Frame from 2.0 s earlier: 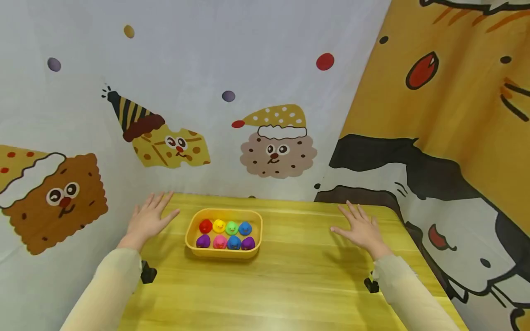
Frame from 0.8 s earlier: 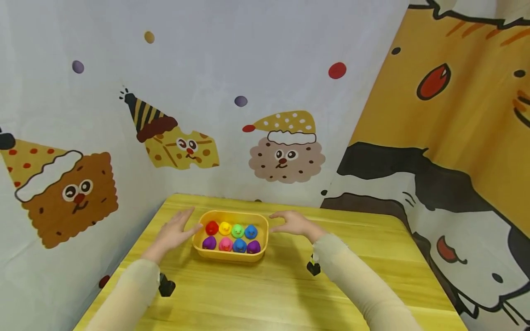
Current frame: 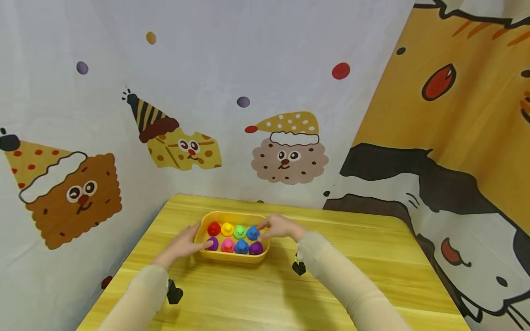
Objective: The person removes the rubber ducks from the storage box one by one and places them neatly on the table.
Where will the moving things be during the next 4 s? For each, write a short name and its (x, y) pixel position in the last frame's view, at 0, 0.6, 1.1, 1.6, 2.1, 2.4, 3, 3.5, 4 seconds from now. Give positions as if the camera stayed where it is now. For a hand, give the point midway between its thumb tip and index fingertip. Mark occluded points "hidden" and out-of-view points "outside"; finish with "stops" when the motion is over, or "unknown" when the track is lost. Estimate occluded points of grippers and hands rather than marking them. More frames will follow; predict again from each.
purple rubber duck: (256, 248) (256, 248) (256, 248) (255, 249) (255, 248) (255, 248) (256, 241) (262, 232) (274, 226)
right hand: (258, 236) (255, 242) (254, 248) (255, 251) (255, 251) (255, 250) (257, 241) (262, 232) (274, 226)

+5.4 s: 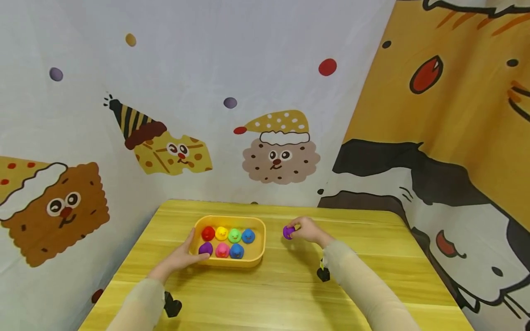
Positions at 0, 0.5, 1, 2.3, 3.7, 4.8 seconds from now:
right hand: (291, 234) (292, 239) (291, 240) (288, 236) (271, 224) (247, 236)

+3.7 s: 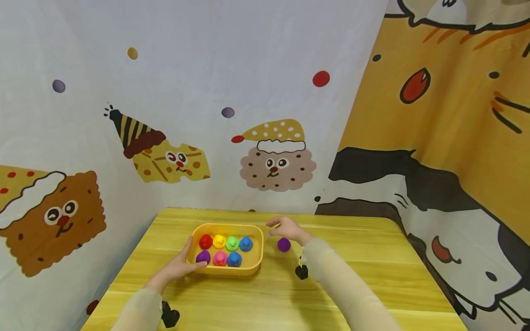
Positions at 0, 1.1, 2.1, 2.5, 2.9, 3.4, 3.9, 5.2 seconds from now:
blue rubber duck: (246, 244) (246, 244) (245, 244) (245, 244) (245, 244) (246, 239) (249, 235) (267, 226)
right hand: (268, 230) (245, 243) (244, 246) (245, 246) (245, 246) (246, 242) (249, 236) (267, 228)

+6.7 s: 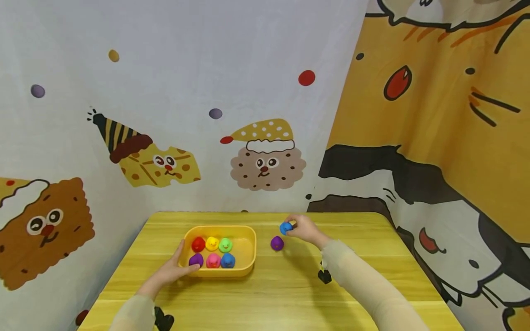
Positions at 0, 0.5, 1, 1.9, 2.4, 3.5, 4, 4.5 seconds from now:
blue rubber duck: (286, 228) (293, 232) (296, 236) (296, 243) stops
right hand: (286, 230) (293, 234) (297, 239) (297, 244) (295, 246) (279, 230) (260, 230) (245, 234)

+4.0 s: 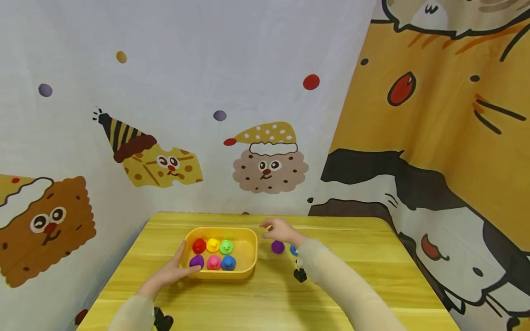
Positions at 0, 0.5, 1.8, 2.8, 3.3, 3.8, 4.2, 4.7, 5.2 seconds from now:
green rubber duck: (226, 246) (226, 246) (226, 246) (225, 246) (225, 246) (225, 245) (226, 242) (230, 238) (237, 234)
right hand: (261, 232) (246, 236) (227, 244) (225, 249) (225, 250) (225, 250) (225, 247) (230, 241) (237, 236)

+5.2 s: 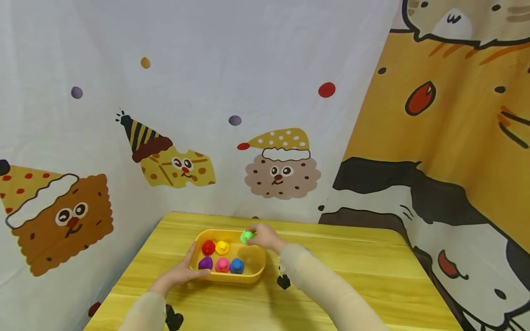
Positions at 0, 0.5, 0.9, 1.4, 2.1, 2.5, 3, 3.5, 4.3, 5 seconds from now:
green rubber duck: (247, 237) (262, 231) (274, 229) (289, 228) (304, 232) (311, 235) (321, 240) (324, 248) (325, 254) (324, 256)
right hand: (247, 239) (262, 233) (275, 231) (289, 232) (305, 235) (312, 237) (322, 242) (326, 250) (328, 256) (327, 258)

